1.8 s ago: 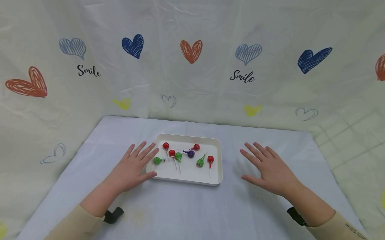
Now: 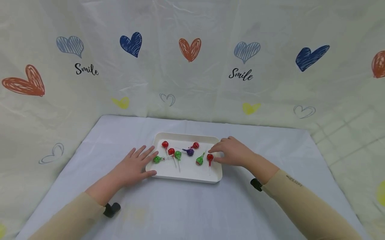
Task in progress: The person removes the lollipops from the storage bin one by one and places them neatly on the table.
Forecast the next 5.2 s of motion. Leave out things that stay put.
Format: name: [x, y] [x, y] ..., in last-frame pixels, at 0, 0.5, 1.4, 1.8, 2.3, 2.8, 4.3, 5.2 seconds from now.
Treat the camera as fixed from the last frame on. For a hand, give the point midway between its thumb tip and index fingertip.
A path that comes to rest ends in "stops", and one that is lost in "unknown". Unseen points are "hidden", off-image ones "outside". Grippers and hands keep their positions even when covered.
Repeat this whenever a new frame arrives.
red lollipop: [210, 158] [209, 158] [209, 156] [213, 148] [230, 148] [228, 155] [227, 159] [230, 161]
right hand: [217, 158] [214, 159] [213, 157] [218, 149] [235, 148] [233, 156] [232, 160] [230, 153]

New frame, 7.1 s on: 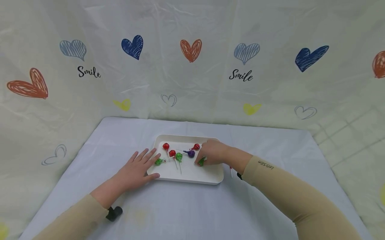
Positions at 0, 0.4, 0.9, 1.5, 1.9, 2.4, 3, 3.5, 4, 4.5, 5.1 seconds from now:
green lollipop: [201, 162] [202, 159] [208, 151] [240, 153] [243, 164] [243, 164] [244, 165] [244, 165] [245, 167] [244, 164] [239, 162]
right hand: [204, 166] [206, 163] [212, 153] [244, 155] [247, 167] [248, 166] [250, 163] [249, 166] [250, 168] [248, 164] [244, 162]

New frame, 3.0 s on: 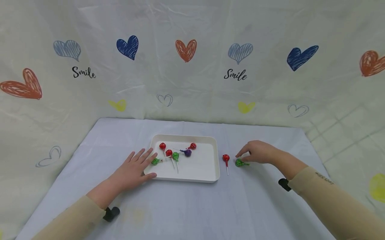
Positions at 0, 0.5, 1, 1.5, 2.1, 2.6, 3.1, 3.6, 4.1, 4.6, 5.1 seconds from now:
green lollipop: [239, 163] [239, 163] [240, 165] [239, 162] [234, 160] [233, 159] [234, 158] [234, 159] [234, 159] [234, 159] hidden
right hand: [245, 161] [244, 164] [245, 166] [243, 162] [239, 159] [237, 159] [238, 158] [236, 152] [218, 145] [203, 145] [195, 152]

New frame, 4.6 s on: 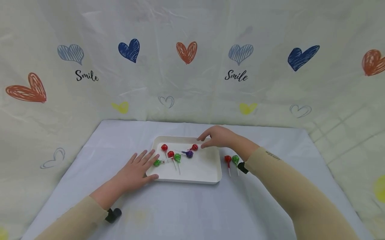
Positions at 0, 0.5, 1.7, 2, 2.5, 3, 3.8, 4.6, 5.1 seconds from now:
purple lollipop: [189, 154] [189, 154] [194, 155] [197, 160] [197, 160] [197, 160] [198, 162] [199, 156] [207, 151]
right hand: [205, 146] [196, 153] [199, 157] [201, 160] [202, 159] [201, 158] [200, 161] [203, 156] [212, 151]

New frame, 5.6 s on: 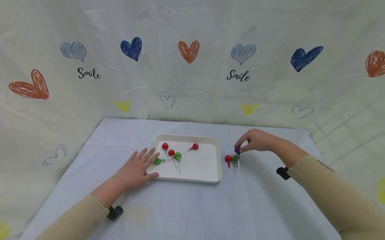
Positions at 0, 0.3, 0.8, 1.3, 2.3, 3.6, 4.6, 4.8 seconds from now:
purple lollipop: [238, 151] [248, 155] [245, 160] stops
right hand: [243, 151] [252, 155] [250, 160] [247, 159] [247, 156] [201, 145] [181, 157] [181, 159]

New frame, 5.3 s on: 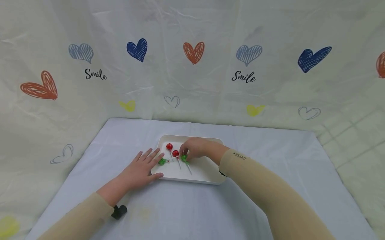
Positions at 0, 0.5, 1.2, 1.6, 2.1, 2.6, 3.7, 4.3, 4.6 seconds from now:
green lollipop: [184, 159] [187, 160] [191, 152] [202, 147] [223, 148] [252, 154] [256, 162] stops
right hand: [187, 161] [190, 161] [195, 153] [206, 149] [228, 149] [257, 154] [260, 162] [260, 160] [259, 159]

